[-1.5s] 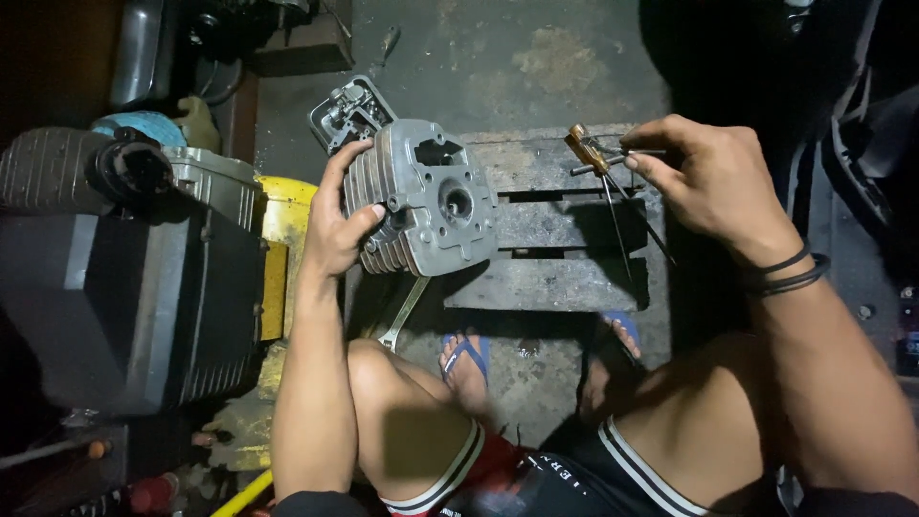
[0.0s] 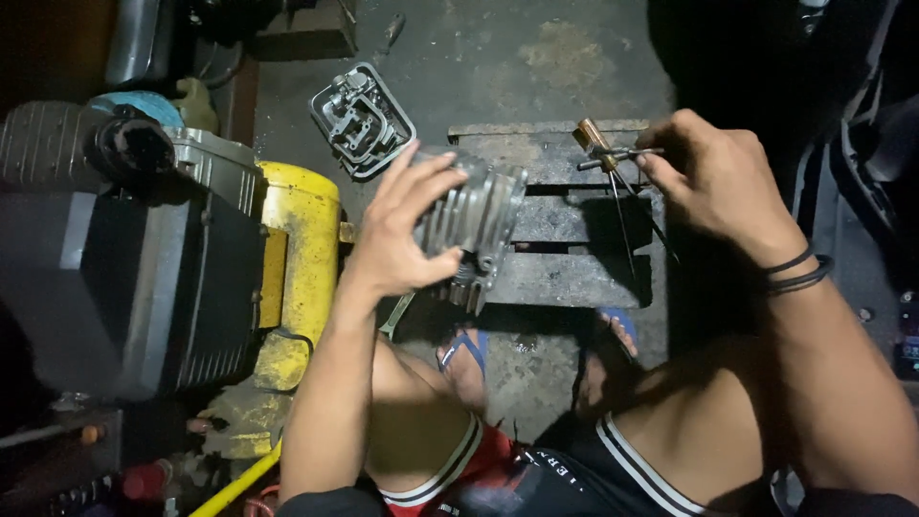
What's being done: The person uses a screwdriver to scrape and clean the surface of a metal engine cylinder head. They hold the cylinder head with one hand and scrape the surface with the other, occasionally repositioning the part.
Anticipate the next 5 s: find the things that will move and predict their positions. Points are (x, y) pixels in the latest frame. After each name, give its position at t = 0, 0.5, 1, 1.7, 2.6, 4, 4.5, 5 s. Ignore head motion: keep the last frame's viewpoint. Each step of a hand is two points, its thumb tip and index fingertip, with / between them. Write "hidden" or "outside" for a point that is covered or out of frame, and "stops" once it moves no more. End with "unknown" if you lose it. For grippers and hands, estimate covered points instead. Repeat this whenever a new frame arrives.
finned metal cylinder head: (467, 227) (503, 200) (515, 177) (515, 186) (512, 184) (510, 209) stops
small metal scraping screwdriver: (636, 151) (649, 137) (643, 167) (540, 202) (527, 198) (528, 234) stops
left hand: (461, 249)/(461, 175) (512, 209)/(505, 138) (521, 146)/(506, 105) (508, 147)/(504, 123) (505, 157)/(501, 139) (494, 184)/(495, 160) stops
right hand: (644, 163)/(649, 141) (687, 145)/(675, 126) (639, 181)/(653, 155) (553, 202)/(546, 196) (558, 202)/(542, 201) (546, 256)/(541, 238) (538, 251)/(538, 240) (541, 246)/(540, 237)

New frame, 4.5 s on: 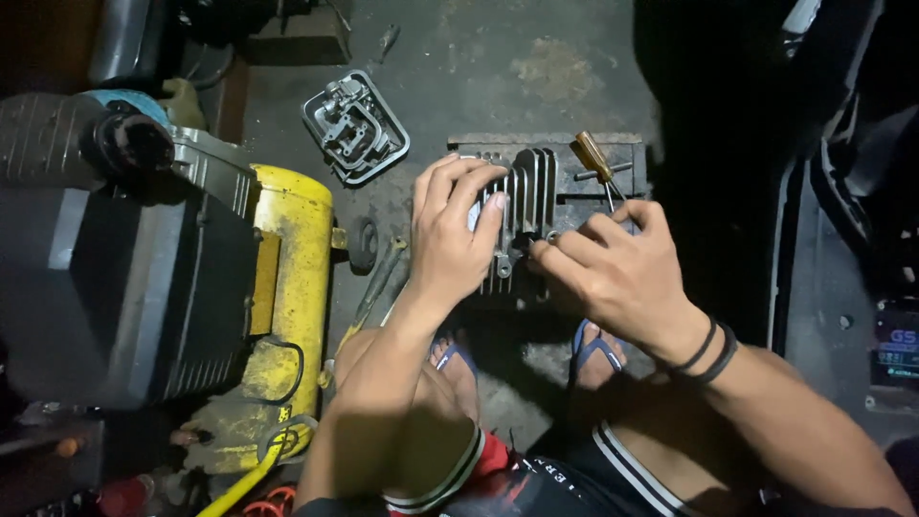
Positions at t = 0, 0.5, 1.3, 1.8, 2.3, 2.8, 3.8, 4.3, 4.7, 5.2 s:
right hand: (543, 260)/(543, 249) (548, 255)/(546, 246) (529, 273)/(541, 269) (534, 264)/(539, 257) (545, 251)/(549, 247) (551, 255)/(563, 251) (538, 264)/(542, 254) (541, 255)/(546, 253) (540, 254)/(545, 256) (541, 252)/(546, 248)

